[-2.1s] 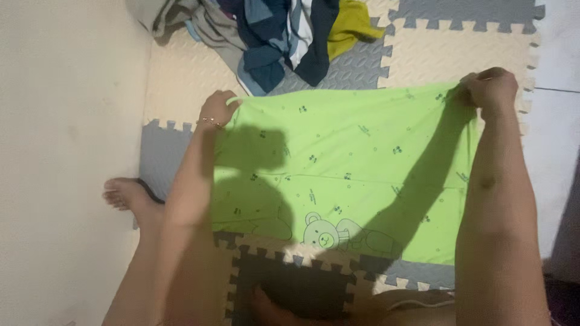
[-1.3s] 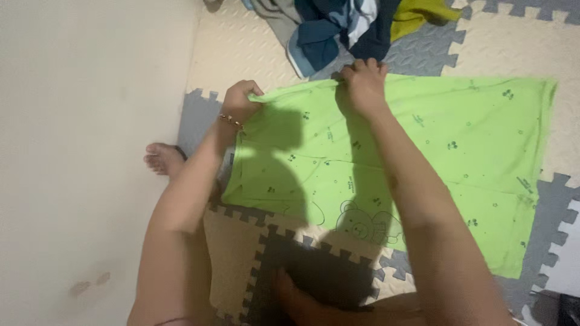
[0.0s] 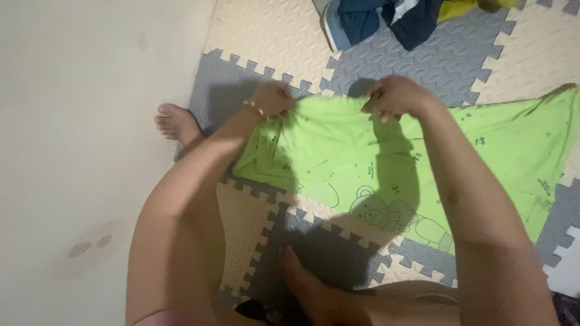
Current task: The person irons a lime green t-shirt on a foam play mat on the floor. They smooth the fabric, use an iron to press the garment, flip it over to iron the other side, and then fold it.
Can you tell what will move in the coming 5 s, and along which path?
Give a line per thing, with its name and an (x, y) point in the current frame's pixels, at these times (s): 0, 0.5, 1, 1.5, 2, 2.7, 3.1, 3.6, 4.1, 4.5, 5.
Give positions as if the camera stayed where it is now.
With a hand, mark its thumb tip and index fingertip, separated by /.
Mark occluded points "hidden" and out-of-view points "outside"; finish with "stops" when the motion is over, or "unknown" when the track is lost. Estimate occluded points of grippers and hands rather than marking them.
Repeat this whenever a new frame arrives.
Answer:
lime green t-shirt: (399, 163) (407, 146) (394, 139) (398, 127) (406, 135) (386, 172) (375, 169) (378, 165) (387, 165) (385, 164) (383, 160)
left hand: (292, 100)/(290, 103) (314, 14)/(303, 3) (344, 184)/(358, 160) (287, 178)/(296, 168) (276, 171)/(277, 167) (339, 111)/(346, 106) (366, 84)/(364, 78) (367, 69)/(364, 57) (375, 78)/(380, 62) (356, 62)/(356, 58) (352, 69)/(358, 60)
right hand: (365, 112)/(370, 99) (450, 23)/outside (483, 234)/(504, 207) (494, 261)/(497, 249) (496, 264)/(496, 255) (557, 159)/(551, 161) (566, 122)/(576, 130) outside (501, 124)/(522, 103) stops

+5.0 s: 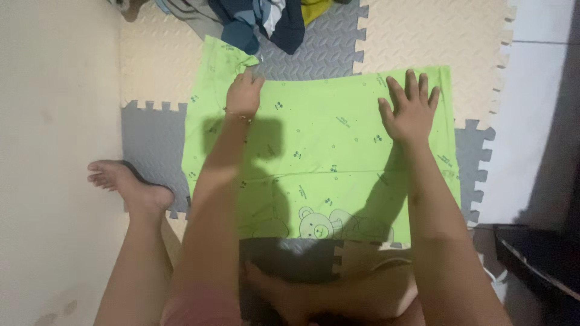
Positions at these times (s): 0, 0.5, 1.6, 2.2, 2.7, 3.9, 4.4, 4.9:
black and silver clothes iron: (538, 267) (538, 267) (359, 145) (311, 153) (319, 140) (377, 143) (401, 123) (421, 115)
left hand: (258, 89)/(260, 81) (294, 114)/(287, 81) (258, 106)/(260, 92) (267, 90)/(261, 81) (267, 88)/(262, 82) (312, 159)/(297, 96) (313, 161)/(304, 95) (362, 185)/(363, 146)
right hand: (382, 101)/(391, 80) (481, 246)/(490, 237) (335, 149)/(353, 124) (287, 159)/(305, 146) (292, 137)/(311, 128) (350, 145)/(372, 132) (382, 109)/(408, 102) (407, 88)/(434, 84)

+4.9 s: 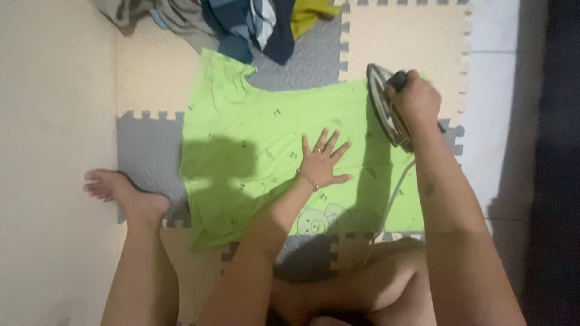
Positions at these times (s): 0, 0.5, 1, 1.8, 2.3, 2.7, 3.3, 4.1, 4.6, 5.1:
black and silver clothes iron: (397, 107) (408, 110) (350, 119) (240, 137) (227, 135) (265, 136) (456, 160) (521, 233) stops
left hand: (349, 176)/(348, 140) (347, 177)/(342, 145) (281, 169)/(268, 154) (241, 183)/(219, 175) (246, 184)/(226, 174) (242, 184)/(225, 175) (318, 184)/(311, 163) (300, 154)/(294, 131) (261, 87)/(271, 78) (252, 83)/(254, 78)
right hand: (384, 83)/(406, 80) (397, 90)/(418, 90) (327, 122)/(348, 108) (221, 142)/(236, 125) (203, 135)/(218, 121) (244, 135)/(259, 120) (465, 170)/(480, 156) (499, 223)/(507, 220) (412, 71)/(414, 65) (413, 75)/(418, 80)

